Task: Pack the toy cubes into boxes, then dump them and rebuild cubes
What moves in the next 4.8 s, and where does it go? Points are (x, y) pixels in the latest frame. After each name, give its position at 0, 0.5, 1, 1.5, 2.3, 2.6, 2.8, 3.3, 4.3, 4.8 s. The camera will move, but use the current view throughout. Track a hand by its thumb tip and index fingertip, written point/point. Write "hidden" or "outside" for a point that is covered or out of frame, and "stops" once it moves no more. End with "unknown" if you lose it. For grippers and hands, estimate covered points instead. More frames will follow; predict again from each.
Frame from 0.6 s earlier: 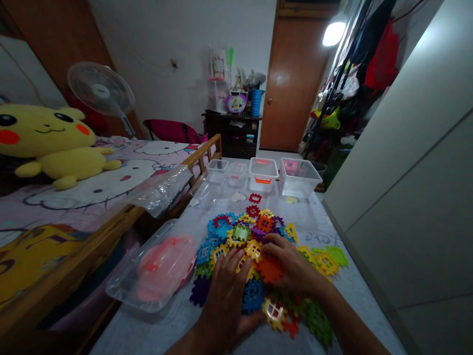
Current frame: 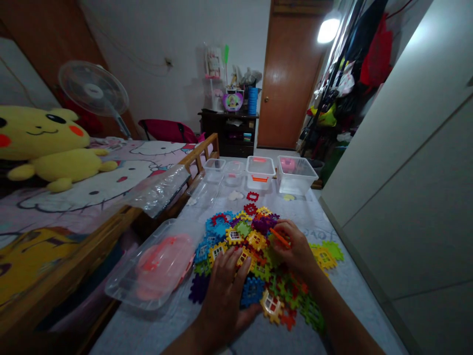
pile of colorful gear tiles: (260, 268) (260, 266) (261, 265) (261, 265) (257, 263) (257, 262) (255, 263) (254, 267) (255, 266) (251, 262)
solid orange gear tile: (280, 238) (267, 240) (271, 257) (276, 277) stops
left hand: (255, 297)/(251, 260) (252, 292)/(249, 260) (249, 293)/(248, 264) (250, 291)/(252, 264) (253, 296)/(252, 264) (252, 297)/(252, 265) (252, 296)/(253, 266) (250, 293)/(252, 268) (246, 287)/(243, 256) (243, 283)/(243, 256)
right hand: (276, 241)/(273, 234) (257, 247)/(260, 228) (246, 283)/(242, 237) (306, 242)/(311, 231) (293, 242)/(291, 230) (298, 244)/(291, 233) (285, 253)/(275, 242) (269, 238)/(261, 237) (266, 238)/(263, 235) (246, 225)/(237, 222)

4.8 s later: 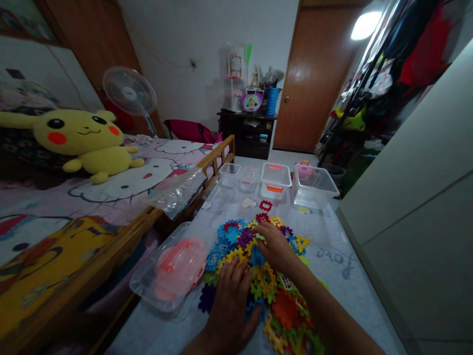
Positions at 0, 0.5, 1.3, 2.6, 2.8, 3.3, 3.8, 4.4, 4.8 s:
pile of colorful gear tiles: (260, 278) (262, 277) (262, 277) (263, 283) (263, 286) (268, 285) (267, 288) (270, 287) (274, 290)
red gear frame tile: (265, 205) (263, 208) (263, 213) (268, 223) (259, 244) (259, 273) stops
left hand: (251, 299)/(254, 273) (250, 301)/(258, 276) (252, 304)/(258, 278) (253, 306)/(258, 278) (252, 304)/(247, 273) (255, 306)/(256, 274) (249, 240)/(237, 218) (252, 245)/(252, 216) (261, 244)/(270, 223)
right hand: (258, 239)/(249, 234) (259, 224)/(262, 206) (266, 227)/(260, 227) (270, 228)/(265, 224) (262, 246)/(254, 243) (295, 276)/(294, 250) (306, 268)/(306, 256) (311, 267)/(309, 258) (311, 266)/(308, 258)

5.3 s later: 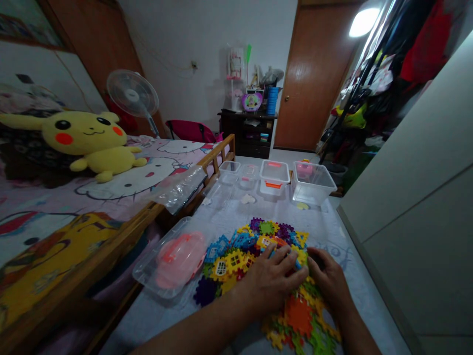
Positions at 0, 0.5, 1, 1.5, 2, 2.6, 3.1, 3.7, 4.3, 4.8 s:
light blue gear tile: hidden (292, 257) (292, 257) (292, 257) (292, 257) (292, 257) (305, 255) (317, 258) (297, 255) (298, 255)
left hand: (296, 285)/(308, 269) (254, 286)/(263, 262) (256, 300)/(261, 264) (251, 294)/(249, 257) (246, 296)/(247, 269) (242, 289)/(247, 270) (242, 286)/(247, 267) (240, 285)/(245, 267) (236, 281)/(241, 268) (235, 279)/(240, 267)
right hand: (308, 258)/(305, 251) (306, 259)/(303, 250) (296, 263)/(295, 247) (295, 267)/(293, 247) (294, 266)/(293, 248) (299, 259)/(295, 247) (310, 260)/(302, 247) (311, 262)/(310, 244) (290, 261)/(291, 241) (293, 261)/(294, 241)

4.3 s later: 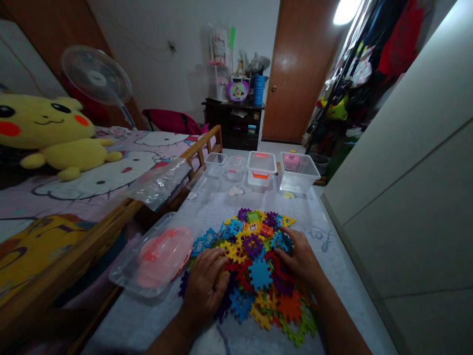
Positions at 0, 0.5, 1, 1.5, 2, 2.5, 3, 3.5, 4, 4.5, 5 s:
light blue gear tile: (284, 242) (284, 242) (280, 242) (305, 230) (305, 234) (311, 216) (309, 213) (310, 217) stops
right hand: (277, 248)/(278, 229) (280, 248)/(281, 229) (275, 247)/(276, 228) (301, 237)/(301, 217) (302, 240)/(301, 226) (310, 223)/(307, 210) (310, 220)/(305, 208) (311, 225)/(306, 213) (298, 227)/(292, 211) (295, 230)/(288, 224) (289, 225)/(287, 220)

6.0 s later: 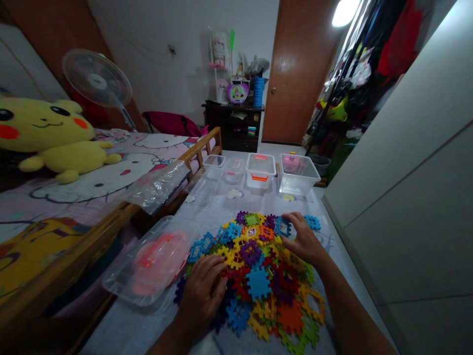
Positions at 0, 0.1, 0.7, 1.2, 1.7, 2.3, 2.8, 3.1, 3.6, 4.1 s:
light blue window gear tile: (284, 228) (280, 233) (258, 283) (259, 279) (281, 245) (293, 242) (297, 240) (296, 241) (297, 237) (298, 231)
right hand: (283, 236)/(279, 219) (281, 242)/(274, 221) (268, 306)/(247, 269) (265, 297)/(251, 265) (283, 249)/(277, 240) (293, 237)/(291, 229) (294, 241)/(294, 226) (297, 249)/(294, 231) (294, 249)/(291, 230) (296, 238)/(297, 216)

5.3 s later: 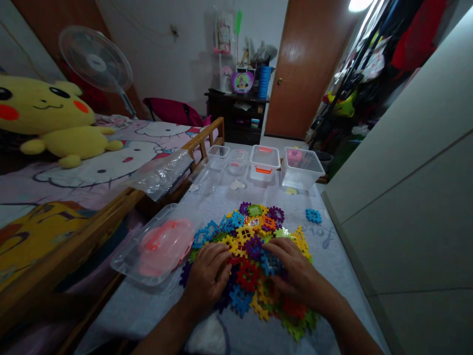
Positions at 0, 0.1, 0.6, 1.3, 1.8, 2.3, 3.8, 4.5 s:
light blue window gear tile: (271, 262) (288, 239) (314, 214) stops
solid light blue gear tile: (271, 265) (287, 241) (314, 215) stops
purple gear tile: (275, 214) (275, 214) (275, 214) (275, 214) (275, 214) (284, 212) stops
right hand: (279, 273)/(262, 244) (290, 251)/(280, 222) (315, 221)/(308, 207) (314, 221)/(305, 206) (288, 221)/(281, 204) (288, 212)/(280, 209) (290, 207)/(289, 215) (289, 212)/(290, 206)

